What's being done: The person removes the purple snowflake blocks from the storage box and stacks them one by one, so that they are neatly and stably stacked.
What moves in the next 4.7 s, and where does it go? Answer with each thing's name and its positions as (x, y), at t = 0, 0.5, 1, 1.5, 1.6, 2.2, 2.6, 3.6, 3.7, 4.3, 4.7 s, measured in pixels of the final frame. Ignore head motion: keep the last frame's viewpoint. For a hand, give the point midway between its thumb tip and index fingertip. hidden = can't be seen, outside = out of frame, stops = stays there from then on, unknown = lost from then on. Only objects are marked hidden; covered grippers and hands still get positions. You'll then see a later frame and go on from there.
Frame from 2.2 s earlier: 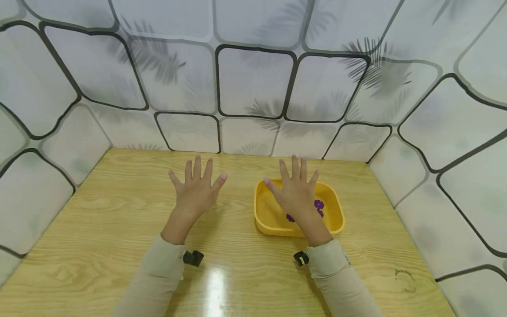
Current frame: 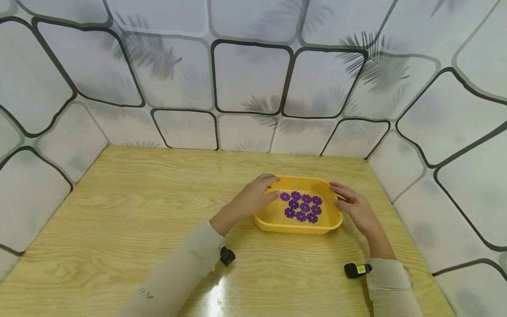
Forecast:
purple snowflake block: (285, 196) (285, 196) (285, 196) (286, 200) (286, 201) (287, 203) (290, 200) (285, 185) (284, 183) (283, 176) (273, 173)
left hand: (280, 187) (286, 193) (284, 195) (287, 198) (287, 200) (288, 206) (289, 202) (288, 187) (288, 185) (287, 177) (276, 174)

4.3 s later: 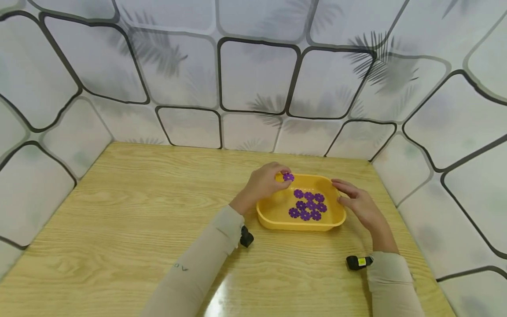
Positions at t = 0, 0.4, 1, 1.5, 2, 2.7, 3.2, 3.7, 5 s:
purple snowflake block: (288, 177) (277, 173) (233, 183) (214, 202) (210, 206) stops
left hand: (291, 178) (280, 174) (237, 184) (218, 203) (213, 207) (231, 192) (279, 181) (295, 186) (298, 198)

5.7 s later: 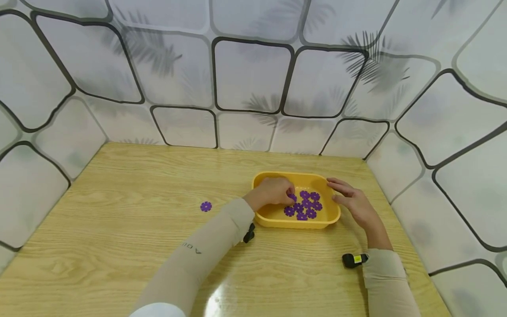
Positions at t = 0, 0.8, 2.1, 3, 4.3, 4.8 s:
purple snowflake block: (292, 197) (293, 181) (215, 190) (205, 203) stops
left hand: (293, 200) (296, 183) (219, 192) (209, 206) (235, 184) (276, 189)

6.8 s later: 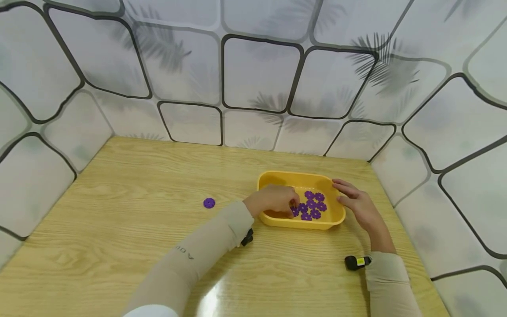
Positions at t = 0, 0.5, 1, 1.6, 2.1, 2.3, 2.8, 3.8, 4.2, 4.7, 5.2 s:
purple snowflake block: (295, 211) (298, 206) (298, 196) (284, 181) (246, 179) (233, 183) (212, 194) (210, 202) stops
left hand: (295, 213) (298, 207) (300, 197) (286, 182) (248, 181) (235, 185) (214, 195) (211, 203) (229, 190) (279, 195) (302, 209)

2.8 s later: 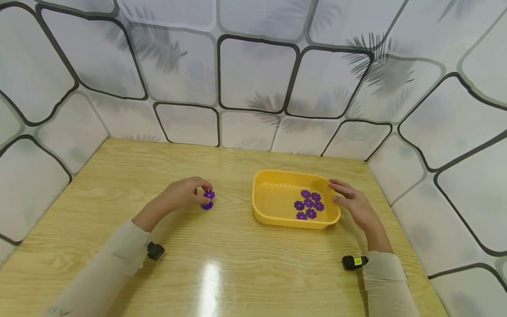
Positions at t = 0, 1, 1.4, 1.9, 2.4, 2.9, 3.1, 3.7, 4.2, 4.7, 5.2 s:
purple snowflake block: (302, 216) (302, 216) (302, 216) (302, 216) (302, 216) (303, 214) (301, 213) (300, 212) (302, 205) (296, 196) (279, 186)
left hand: (211, 196) (209, 204) (227, 191) (276, 196) (299, 209) (302, 214) (300, 211) (300, 212) (303, 207) (297, 197) (279, 187)

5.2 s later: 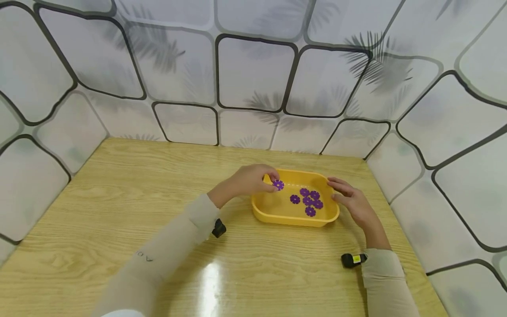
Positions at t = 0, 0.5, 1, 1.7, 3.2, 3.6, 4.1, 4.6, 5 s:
purple snowflake block: (278, 185) (250, 182) (223, 184) (205, 200) stops
left hand: (278, 185) (251, 183) (223, 185) (205, 200) (250, 181) (281, 186) (292, 195) (297, 199) (297, 201)

